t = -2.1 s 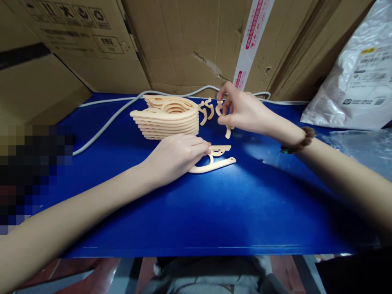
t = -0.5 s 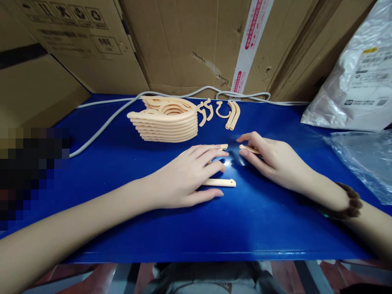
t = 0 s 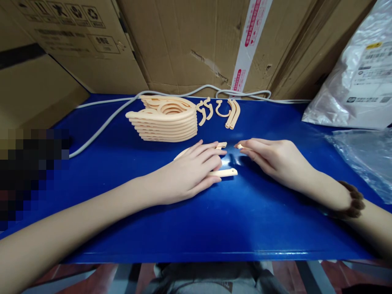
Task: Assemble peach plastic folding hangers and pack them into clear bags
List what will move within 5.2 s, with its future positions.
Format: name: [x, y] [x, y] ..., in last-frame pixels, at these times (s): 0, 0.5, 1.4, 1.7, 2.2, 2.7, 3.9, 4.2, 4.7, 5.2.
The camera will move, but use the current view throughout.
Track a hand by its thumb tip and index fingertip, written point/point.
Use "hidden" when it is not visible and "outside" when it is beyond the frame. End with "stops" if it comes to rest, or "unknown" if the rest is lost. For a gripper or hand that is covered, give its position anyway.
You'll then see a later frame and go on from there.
peach hanger clip piece: [242, 147] [243, 154] [243, 161] [240, 165] [238, 164] [244, 163] [238, 164] [239, 165] [246, 172] [246, 172]
left hand: [219, 178]/[216, 175] [220, 170]/[214, 170] [221, 173]/[223, 168] [220, 175]/[222, 170] [220, 173]/[222, 169] [220, 172]/[224, 166] [220, 174]/[223, 169] [220, 174]/[223, 169] [220, 178]/[220, 174] [220, 178]/[220, 174]
right hand: [244, 152]/[237, 152] [242, 158]/[240, 164] [235, 166]/[242, 173] [238, 170]/[243, 170] [237, 169]/[243, 169] [234, 165]/[242, 174] [238, 168]/[245, 168] [237, 168]/[243, 166] [237, 173]/[241, 171] [237, 173]/[241, 170]

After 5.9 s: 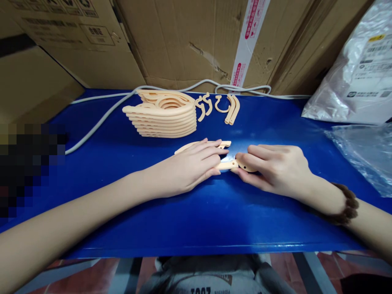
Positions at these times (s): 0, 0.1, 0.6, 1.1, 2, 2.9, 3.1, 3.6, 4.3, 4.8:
peach folding hanger: [211, 158] [211, 158] [213, 162] [214, 164] [209, 167] [211, 180] [209, 182] [210, 172] [211, 160] [212, 167]
peach hanger clip piece: [246, 167] [246, 168] [247, 174] [247, 179] [252, 175] [225, 192] [218, 200] [226, 189] [216, 163] [219, 167]
left hand: [220, 172]/[219, 168] [219, 172]/[218, 169] [220, 177]/[219, 176] [222, 181]/[220, 179] [210, 161]/[221, 144] [215, 157]/[218, 145] [215, 156]/[219, 143] [215, 161]/[220, 146] [214, 158]/[225, 151] [208, 150]/[220, 150]
right hand: [237, 168]/[241, 164] [236, 167]/[240, 165] [234, 176]/[240, 178] [234, 182]/[242, 183] [234, 190]/[229, 166] [230, 245]/[228, 192] [223, 252]/[228, 204] [235, 197]/[220, 187] [231, 162]/[222, 154] [236, 155]/[228, 145]

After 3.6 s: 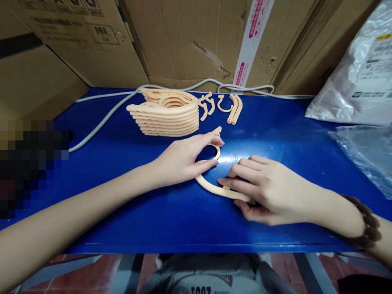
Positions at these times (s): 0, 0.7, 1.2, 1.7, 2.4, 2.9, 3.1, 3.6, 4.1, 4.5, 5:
peach folding hanger: [212, 171] [213, 159] [214, 166] [226, 164] [230, 148] [231, 150] [231, 151] [230, 150] [229, 151] [232, 148] [169, 85]
peach hanger clip piece: [228, 189] [219, 163] [221, 167] [218, 150] [221, 138] [226, 139] [226, 140] [229, 138] [229, 139] [230, 136] [157, 77]
left hand: [217, 160]/[223, 146] [217, 157]/[228, 151] [210, 150]/[223, 150] [216, 174]/[227, 140] [220, 166]/[227, 132] [224, 184]/[232, 129] [225, 181]/[231, 129] [224, 174]/[231, 130] [219, 165]/[230, 129] [220, 163]/[234, 125] [162, 111]/[162, 58]
right hand: [237, 196]/[222, 186] [233, 162]/[224, 153] [238, 154]/[230, 145] [227, 192]/[219, 149] [243, 145]/[250, 154] [243, 147]/[242, 154] [243, 147]/[242, 156] [242, 149]/[241, 157] [239, 152]/[243, 157] [257, 134]/[246, 152] [235, 165]/[228, 154]

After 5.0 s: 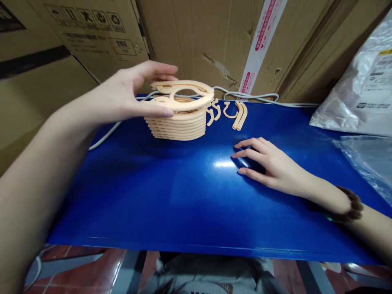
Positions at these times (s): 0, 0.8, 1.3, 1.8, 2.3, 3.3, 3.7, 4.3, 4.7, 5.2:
peach folding hanger: [181, 96] [178, 104] stops
left hand: [175, 118]/[176, 71] [172, 119]/[175, 82] [169, 109]/[173, 79] [167, 100]/[164, 90] [162, 99]/[160, 86] [151, 120]/[147, 108] unknown

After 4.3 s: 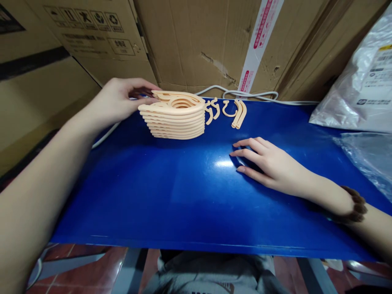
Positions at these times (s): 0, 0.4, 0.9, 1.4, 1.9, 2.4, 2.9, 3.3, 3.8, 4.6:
left hand: [160, 101]/[159, 93] [159, 98]/[158, 94] [158, 102]/[157, 97] [161, 106]/[159, 102] [159, 106]/[159, 103] [156, 110]/[159, 107] [154, 110]/[158, 110] [156, 112]/[159, 113] [159, 113]/[159, 114] [158, 115]/[161, 107]

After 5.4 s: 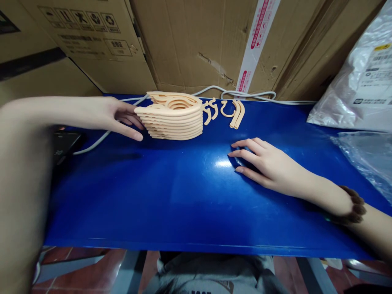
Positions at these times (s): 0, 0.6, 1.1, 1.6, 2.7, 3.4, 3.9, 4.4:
peach hanger clip piece: [208, 115] [208, 115] [208, 115] [208, 115] [207, 111] [217, 116] [211, 141] [212, 142]
peach hanger clip piece: [215, 109] [215, 109] [215, 109] [215, 109] [212, 103] [221, 107] [217, 131] [217, 131]
curved peach hanger arm: [236, 114] [236, 114] [236, 114] [236, 114] [236, 103] [237, 114] [248, 148] [247, 149]
left hand: [141, 134]/[147, 123] [156, 137]/[156, 127] [149, 136]/[153, 122] [196, 134]/[196, 126] [222, 181]/[225, 154] [222, 181]/[225, 155] [223, 174]/[225, 163] [220, 168]/[223, 162]
right hand: [237, 168]/[229, 158] [238, 169]/[229, 158] [237, 168]/[229, 157] [239, 166]/[231, 153] [206, 122]/[204, 113] [222, 140]/[221, 122] [241, 134]/[233, 124] unknown

